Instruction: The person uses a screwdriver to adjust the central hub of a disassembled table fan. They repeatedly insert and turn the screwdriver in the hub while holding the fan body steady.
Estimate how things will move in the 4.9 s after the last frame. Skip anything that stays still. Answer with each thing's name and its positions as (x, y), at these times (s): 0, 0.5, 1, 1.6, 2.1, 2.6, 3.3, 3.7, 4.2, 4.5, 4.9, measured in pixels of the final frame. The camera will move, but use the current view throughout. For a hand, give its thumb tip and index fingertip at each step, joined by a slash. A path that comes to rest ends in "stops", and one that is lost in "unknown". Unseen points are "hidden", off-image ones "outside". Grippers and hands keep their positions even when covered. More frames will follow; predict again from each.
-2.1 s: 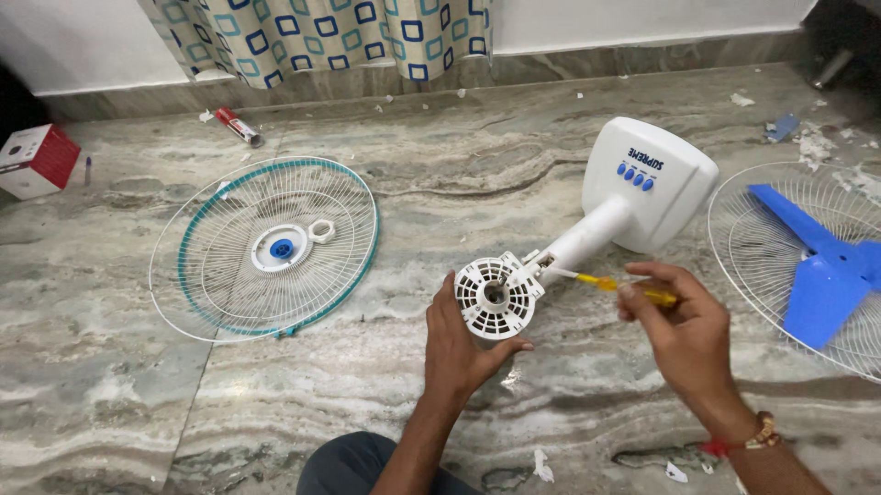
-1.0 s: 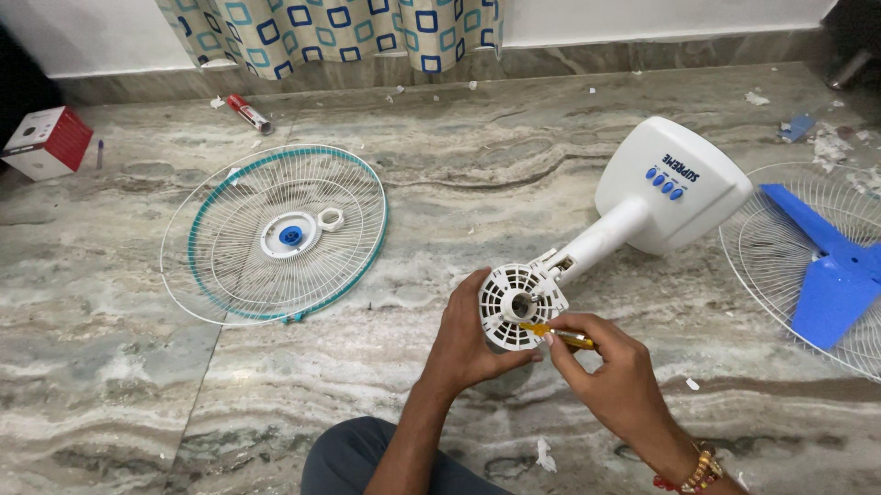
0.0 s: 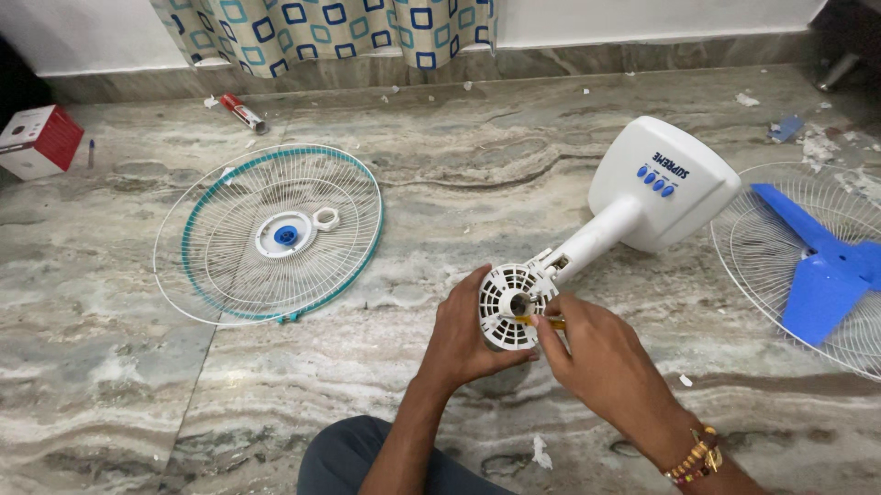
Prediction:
yellow screwdriver: (540, 322) (528, 317) (519, 318) (556, 332) (545, 334) (538, 319) (537, 319) (544, 328) (543, 328) (543, 329) (522, 315)
right hand: (539, 323)/(555, 315) (536, 333)/(543, 321) (546, 336)/(531, 320) (548, 334)/(551, 325) (535, 345)/(542, 328) (526, 329)/(538, 319) (541, 331)/(540, 315) (538, 336)/(545, 323) (533, 335)/(542, 320) (533, 338)/(544, 322) (534, 330)/(533, 312)

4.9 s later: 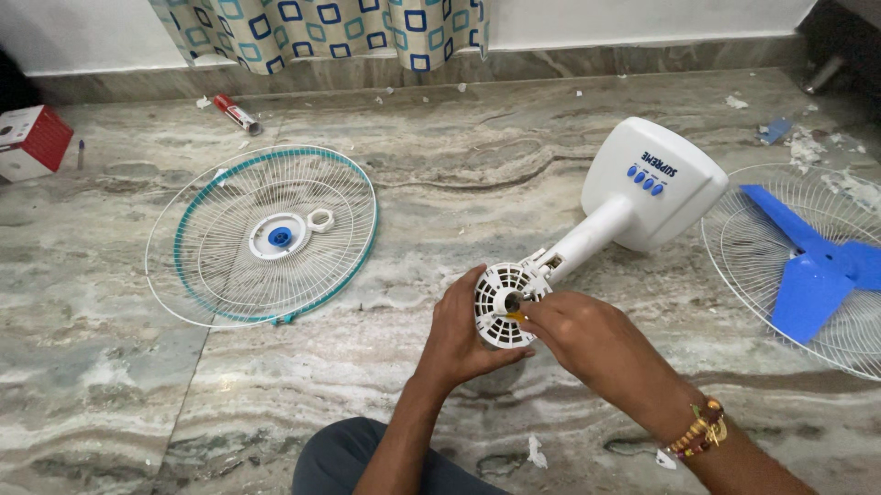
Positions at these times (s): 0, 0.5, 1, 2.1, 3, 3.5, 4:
yellow screwdriver: (519, 316) (510, 318) (541, 317) (530, 320) (538, 314) (542, 310) (541, 343)
right hand: (530, 331)/(529, 314) (545, 339)/(520, 319) (551, 332)/(546, 311) (537, 338)/(535, 317) (529, 326)/(512, 317) (566, 328)/(551, 302) (537, 354)/(541, 333)

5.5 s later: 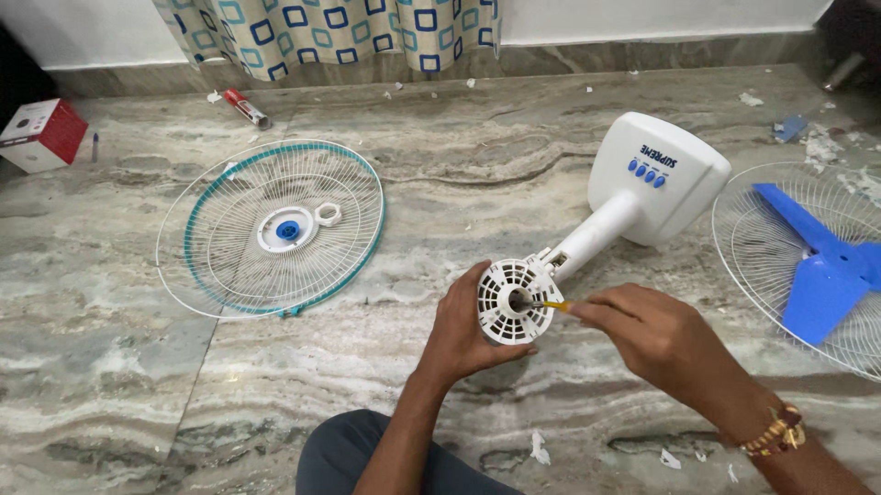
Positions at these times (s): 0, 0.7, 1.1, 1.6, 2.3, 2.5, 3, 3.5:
yellow screwdriver: (564, 307) (622, 306) (640, 295) (651, 321) (617, 325) (616, 328) (633, 302) (564, 334)
right hand: (608, 326)/(579, 305) (626, 322)/(632, 302) (650, 302)/(646, 291) (651, 326)/(657, 318) (618, 337)/(631, 329) (612, 346)/(628, 341) (647, 322)/(648, 309) (567, 348)/(569, 325)

